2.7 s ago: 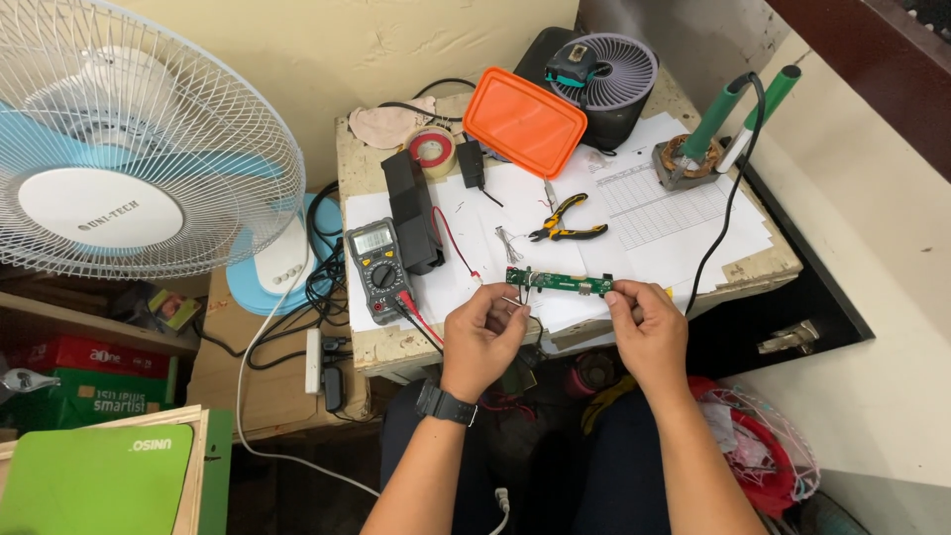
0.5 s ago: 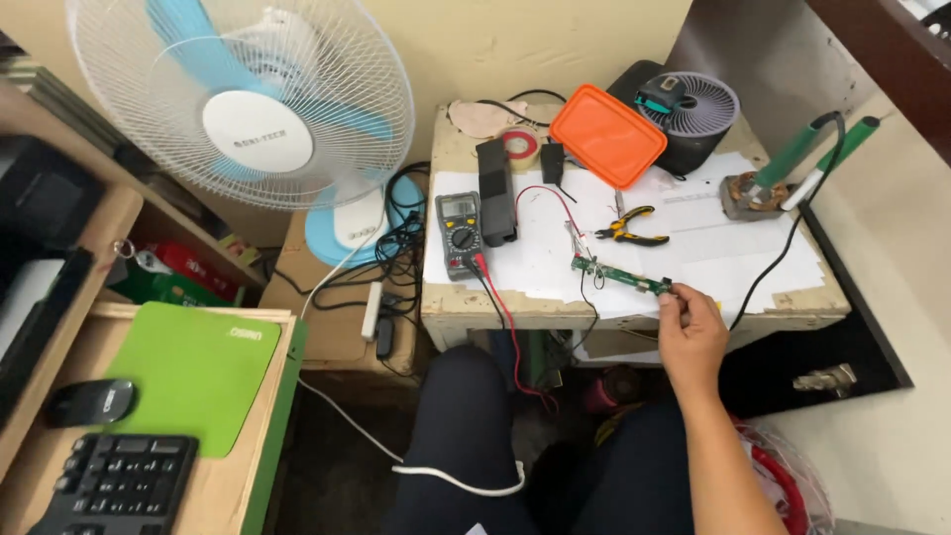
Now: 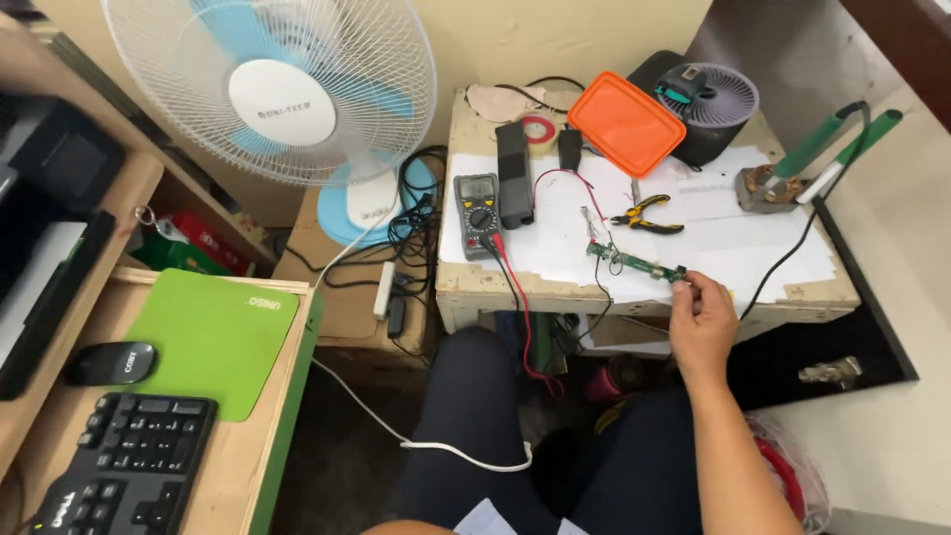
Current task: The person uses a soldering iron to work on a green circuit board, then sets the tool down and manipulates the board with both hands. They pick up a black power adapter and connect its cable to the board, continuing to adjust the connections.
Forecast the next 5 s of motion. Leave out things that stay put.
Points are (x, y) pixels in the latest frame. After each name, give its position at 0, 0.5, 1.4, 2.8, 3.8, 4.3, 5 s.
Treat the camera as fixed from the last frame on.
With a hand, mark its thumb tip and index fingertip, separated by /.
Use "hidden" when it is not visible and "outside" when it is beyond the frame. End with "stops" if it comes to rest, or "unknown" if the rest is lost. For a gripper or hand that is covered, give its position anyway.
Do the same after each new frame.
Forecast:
left hand: outside/(930, 493) outside (624, 281)/(619, 274) (596, 296)/(587, 295) (592, 296)/(586, 295) stops
right hand: (684, 283)/(688, 276) (682, 286)/(687, 279) (682, 293)/(687, 284) (676, 298)/(681, 287) (676, 297)/(680, 286) (667, 304)/(676, 289) (664, 304)/(677, 292)

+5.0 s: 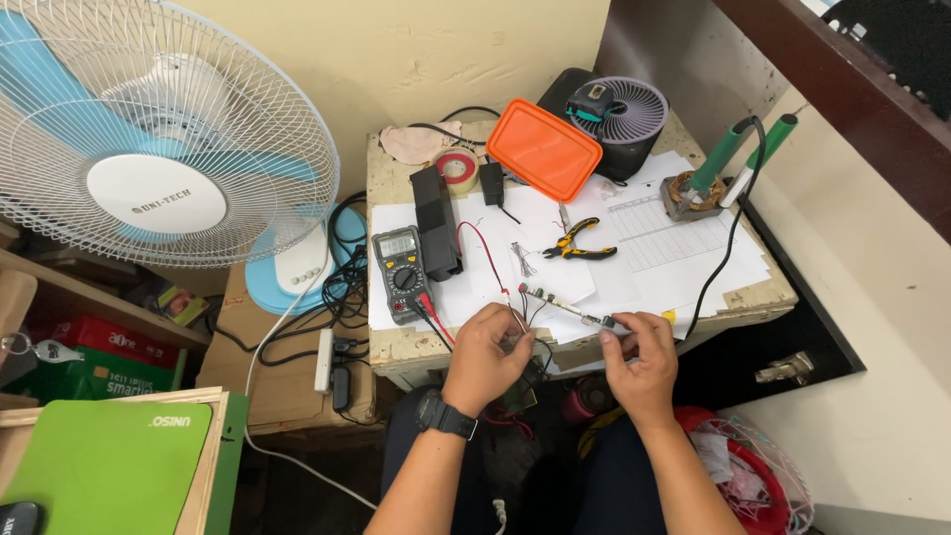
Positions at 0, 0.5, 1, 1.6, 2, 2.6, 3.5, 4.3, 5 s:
green circuit board with attached wires: (571, 308) (568, 309) (563, 326) (567, 323) (565, 324) (565, 323) (563, 311) (546, 278) (547, 278)
left hand: (528, 338)/(518, 340) (525, 338)/(514, 341) (523, 336)/(505, 346) (532, 329)/(529, 332) (532, 329)/(528, 332) (535, 334)/(530, 329) (526, 323)/(526, 319) (512, 309)/(512, 307) (513, 309)/(513, 307)
right hand: (608, 331)/(618, 316) (601, 338)/(614, 324) (603, 367)/(604, 356) (618, 353)/(606, 358) (617, 350)/(602, 356) (618, 345)/(602, 356) (615, 329)/(606, 332) (600, 269)/(588, 276) (602, 268)/(589, 269)

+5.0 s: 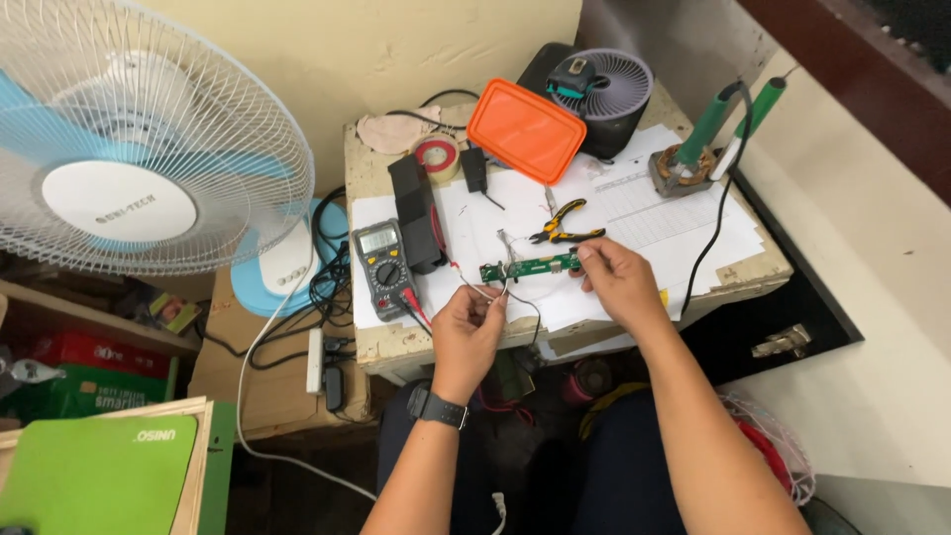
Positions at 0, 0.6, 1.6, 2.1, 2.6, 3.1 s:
left hand: (498, 300)/(498, 297) (498, 301)/(498, 298) (497, 307)/(496, 300) (511, 306)/(498, 306) (514, 308)/(505, 311) (461, 297)/(476, 299)

